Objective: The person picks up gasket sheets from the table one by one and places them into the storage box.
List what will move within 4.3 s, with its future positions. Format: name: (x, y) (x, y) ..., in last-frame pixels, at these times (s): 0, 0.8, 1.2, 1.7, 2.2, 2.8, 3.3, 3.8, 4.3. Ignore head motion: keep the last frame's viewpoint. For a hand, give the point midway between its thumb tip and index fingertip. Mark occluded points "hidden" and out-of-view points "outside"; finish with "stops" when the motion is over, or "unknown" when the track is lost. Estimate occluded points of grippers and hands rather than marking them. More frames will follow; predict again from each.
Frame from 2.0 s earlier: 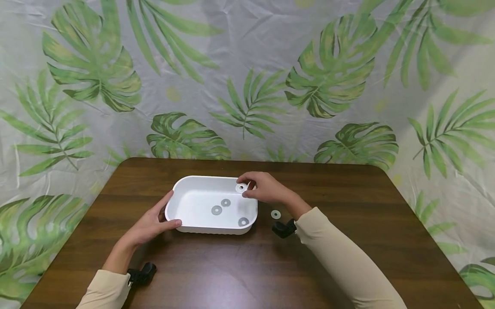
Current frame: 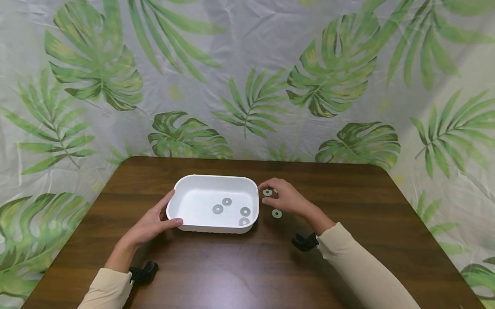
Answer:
gray metal washer: (277, 214) (277, 214) (276, 213) (276, 213) (277, 211) (277, 211) (279, 209) (276, 202) (274, 194)
right hand: (263, 194) (282, 211) (281, 214) (281, 212) (279, 211) (279, 212) (281, 210) (279, 203) (276, 195)

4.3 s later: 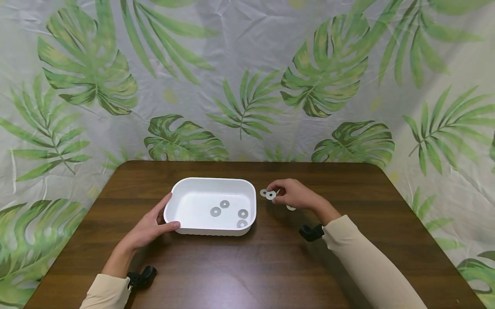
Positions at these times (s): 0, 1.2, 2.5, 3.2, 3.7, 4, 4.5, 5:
gray metal washer: (271, 195) (251, 185) (226, 199) (228, 216) stops
right hand: (272, 196) (252, 187) (228, 200) (248, 189) (267, 182) (269, 185) (267, 194) (266, 196)

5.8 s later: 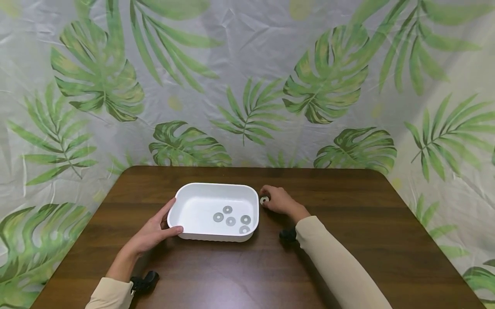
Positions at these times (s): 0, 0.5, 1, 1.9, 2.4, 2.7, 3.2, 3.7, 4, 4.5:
gray metal washer: (265, 201) (264, 201) (265, 203) (266, 200) (255, 198) (245, 197) (239, 198) (238, 198) (237, 200) (238, 213)
right hand: (265, 199) (266, 201) (267, 203) (267, 200) (255, 198) (246, 199) (239, 199) (239, 199) (238, 201) (239, 196)

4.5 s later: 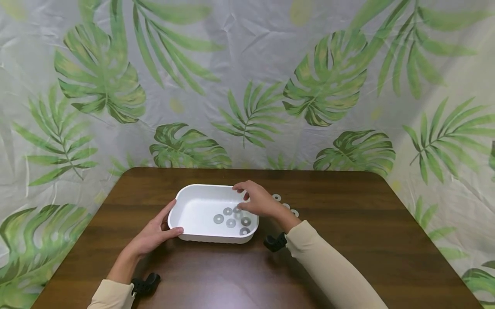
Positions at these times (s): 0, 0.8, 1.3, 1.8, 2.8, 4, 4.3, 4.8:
right hand: (239, 197) (269, 190) (286, 196) (279, 196) (277, 196) (279, 196) (279, 195) (284, 196)

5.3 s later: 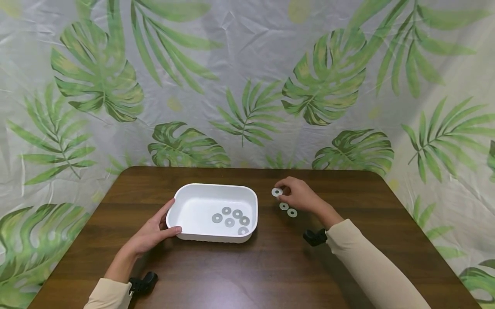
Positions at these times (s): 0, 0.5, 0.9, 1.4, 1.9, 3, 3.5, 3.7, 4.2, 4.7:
gray metal washer: (277, 192) (266, 194) (251, 199) (234, 209) (224, 216) (225, 231) stops
right hand: (279, 192) (268, 194) (253, 200) (237, 210) (226, 216) (236, 209) (270, 202) (278, 199) (288, 202) (286, 205)

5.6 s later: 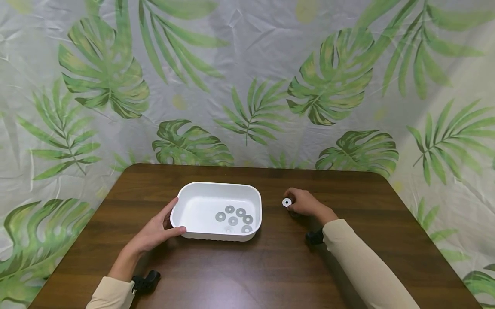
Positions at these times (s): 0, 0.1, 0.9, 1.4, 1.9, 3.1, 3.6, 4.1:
gray metal washer: (287, 203) (287, 203) (281, 195) (267, 184) (248, 180) (205, 200) (208, 224) (208, 224)
right hand: (289, 202) (289, 202) (284, 195) (270, 185) (251, 181) (208, 202) (209, 201) (244, 197)

